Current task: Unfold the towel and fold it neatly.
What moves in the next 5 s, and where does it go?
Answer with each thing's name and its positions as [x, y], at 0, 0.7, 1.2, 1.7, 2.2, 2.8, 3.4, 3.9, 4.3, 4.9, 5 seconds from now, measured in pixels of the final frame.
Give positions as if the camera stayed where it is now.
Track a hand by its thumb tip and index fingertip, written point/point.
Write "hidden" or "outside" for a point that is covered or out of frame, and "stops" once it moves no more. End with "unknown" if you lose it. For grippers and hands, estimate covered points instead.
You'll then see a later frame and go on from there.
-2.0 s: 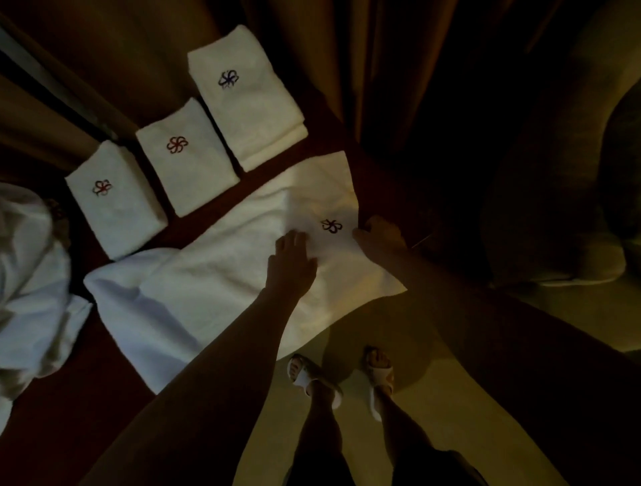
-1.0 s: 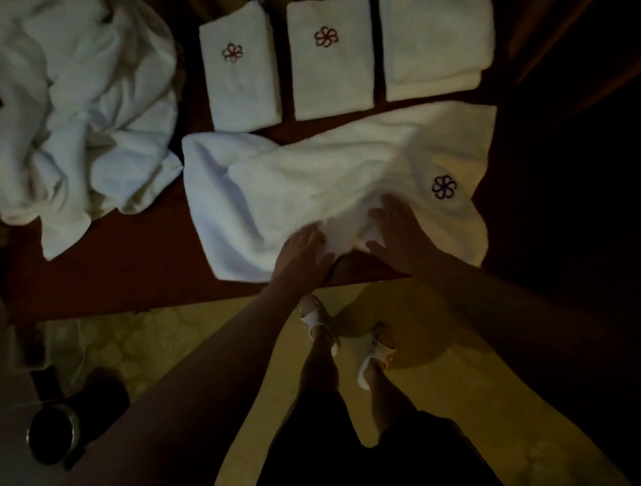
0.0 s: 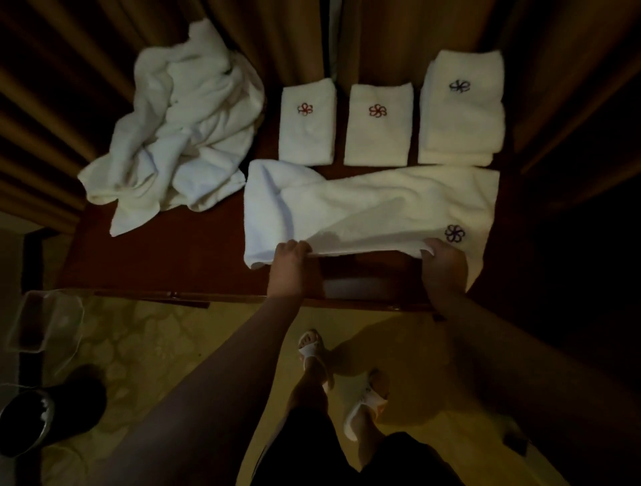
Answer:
white towel with purple flower: [371, 210] [310, 292] [279, 415] [337, 306] [369, 242] [360, 231] [374, 234] [378, 233] [387, 229] [371, 223] [364, 213]
left hand: [296, 262]/[306, 254] [184, 263]/[186, 270] [148, 316]/[145, 317] [238, 230]/[239, 232] [284, 167]/[282, 174] [304, 156]/[300, 152] [377, 218]/[382, 207] [398, 231]/[399, 214] [369, 223]/[365, 210] [266, 231]/[262, 225] [260, 231]/[258, 225]
right hand: [427, 251]/[426, 241] [426, 277]/[435, 268] [453, 375]/[461, 357] [438, 246]/[447, 256] [434, 165]/[444, 182] [427, 170]/[440, 175] [456, 221]/[465, 208] [470, 245]/[486, 225] [441, 229]/[450, 210] [301, 207]/[307, 201] [287, 202]/[295, 199]

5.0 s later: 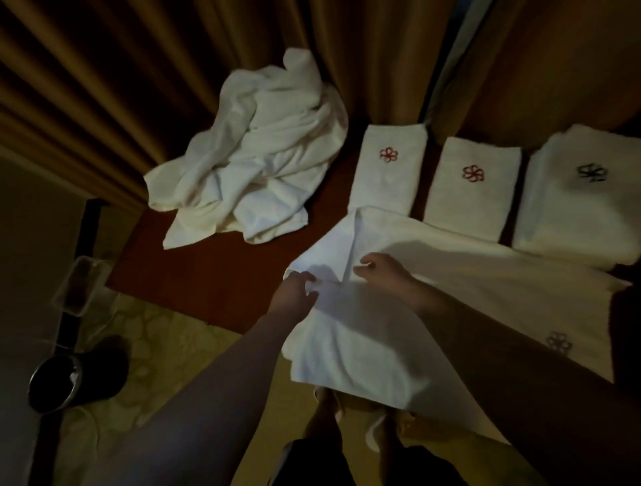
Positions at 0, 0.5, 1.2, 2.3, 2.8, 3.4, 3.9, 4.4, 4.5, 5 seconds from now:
white towel with purple flower: [441, 301] [409, 288] [388, 290] [422, 313] [424, 314] [424, 318] [415, 327] [418, 318] [420, 312] [430, 294]
left hand: [316, 289]/[314, 279] [298, 287]/[306, 258] [291, 281]/[288, 251] [363, 359]/[364, 324] [397, 381]/[401, 361] [381, 385]/[389, 374] [364, 407]/[377, 392] [409, 354]/[398, 345] [413, 339]/[401, 330] [427, 292]/[414, 286]
right hand: [354, 267]/[361, 261] [327, 228]/[329, 235] [334, 253]/[340, 249] [466, 390]/[483, 367] [462, 399]/[476, 399] [485, 434]/[473, 414] [536, 470]/[538, 450] [607, 459]/[581, 440] [592, 432]/[581, 420] [561, 353]/[565, 355]

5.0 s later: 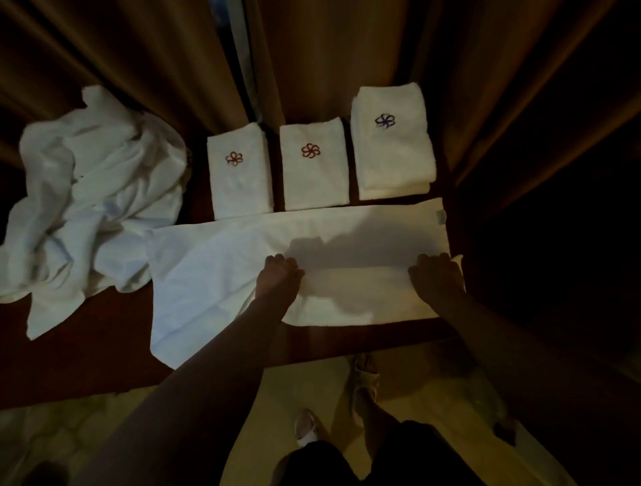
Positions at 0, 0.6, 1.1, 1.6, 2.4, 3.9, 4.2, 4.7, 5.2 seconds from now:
white towel with purple flower: [306, 266] [304, 268] [295, 269] [280, 269] [267, 276] [272, 279] [279, 279] [297, 278] [310, 276]
left hand: [300, 266]/[291, 265] [275, 288]/[273, 270] [191, 343]/[194, 316] [151, 355]/[165, 330] [148, 358]/[157, 336] [148, 316]/[143, 319] [175, 324]/[170, 303] [298, 329]/[310, 307] [377, 308]/[381, 280]
right hand: [414, 267]/[421, 267] [369, 290]/[372, 265] [256, 301]/[261, 289] [223, 297]/[237, 288] [208, 288]/[217, 286] [214, 316]/[222, 318] [228, 321]/[238, 310] [338, 316]/[349, 299] [441, 292]/[450, 287]

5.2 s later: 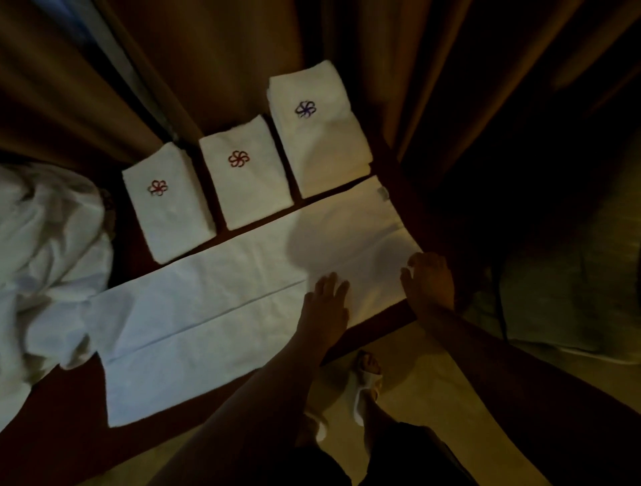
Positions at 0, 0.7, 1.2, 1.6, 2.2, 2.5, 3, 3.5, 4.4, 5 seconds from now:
white towel with purple flower: [270, 293] [279, 294] [279, 295] [280, 294] [276, 298] [268, 278] [284, 309] [291, 310] [288, 305] [254, 327]
left hand: [346, 307]/[344, 276] [362, 311]/[349, 270] [349, 297]/[336, 274] [292, 244]/[284, 225] [284, 244]/[272, 230] [269, 230]/[258, 222] [300, 299]/[298, 290] [309, 322]/[306, 309] [134, 354]/[136, 342] [116, 392]/[114, 384]
right hand: [406, 272]/[413, 264] [425, 273]/[430, 251] [391, 262]/[396, 252] [353, 216]/[355, 202] [345, 226]/[344, 211] [357, 214]/[351, 197] [399, 262]/[397, 252] [373, 272]/[382, 257] [219, 339]/[222, 322] [217, 341]/[217, 335]

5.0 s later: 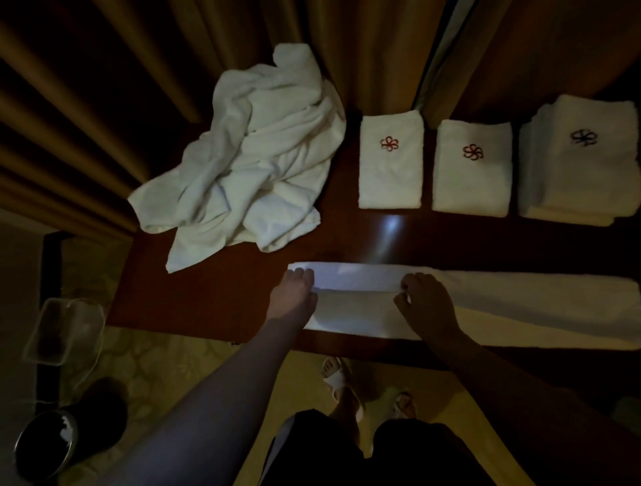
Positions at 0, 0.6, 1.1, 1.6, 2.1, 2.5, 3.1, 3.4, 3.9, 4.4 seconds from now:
white towel with purple flower: [461, 306] [457, 311] [450, 309] [422, 302] [448, 308] [482, 307] [474, 302] [476, 302] [469, 300] [472, 296]
left hand: [310, 290]/[309, 282] [313, 315]/[298, 309] [302, 297]/[282, 299] [276, 280]/[268, 276] [329, 281]/[333, 288] [377, 283]/[386, 288] [375, 280]/[352, 277] [370, 280]/[353, 275] [367, 269]/[353, 265] [405, 236]/[401, 249]
right hand: [403, 297]/[406, 293] [391, 332]/[402, 328] [349, 304]/[354, 300] [324, 291]/[324, 293] [337, 250]/[315, 274] [415, 279]/[416, 285] [445, 286]/[455, 282] [449, 289]/[464, 279] [445, 301]/[445, 283] [417, 247]/[411, 261]

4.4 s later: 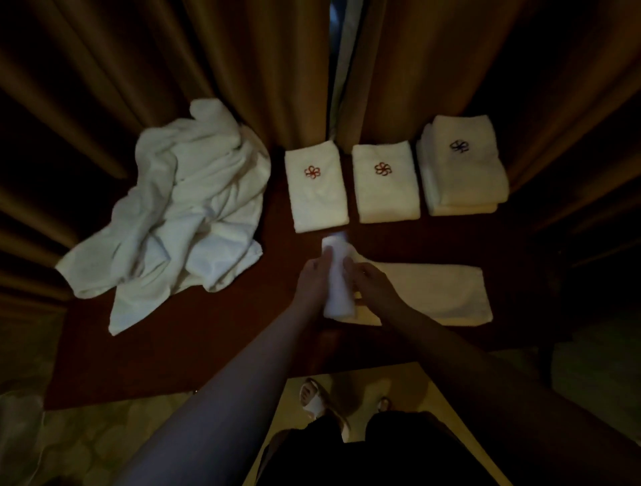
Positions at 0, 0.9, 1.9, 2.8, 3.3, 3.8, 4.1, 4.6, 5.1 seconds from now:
white towel with purple flower: [396, 291] [434, 292] [429, 254] [355, 211] [440, 183] [492, 140] [470, 154] [477, 151] [472, 157]
left hand: [332, 252]/[333, 264] [411, 285]/[385, 288] [438, 263]/[431, 232] [329, 181]/[338, 190] [428, 144]/[413, 146] [478, 111]/[473, 112] [458, 134]/[444, 143] [466, 136]/[445, 121] [455, 154]/[446, 145]
right hand: [342, 260]/[342, 272] [477, 284]/[484, 282] [452, 225]/[445, 240] [364, 193]/[372, 171] [462, 166]/[467, 149] [515, 105]/[510, 107] [486, 128]/[484, 131] [495, 134]/[502, 121] [474, 154]/[475, 141]

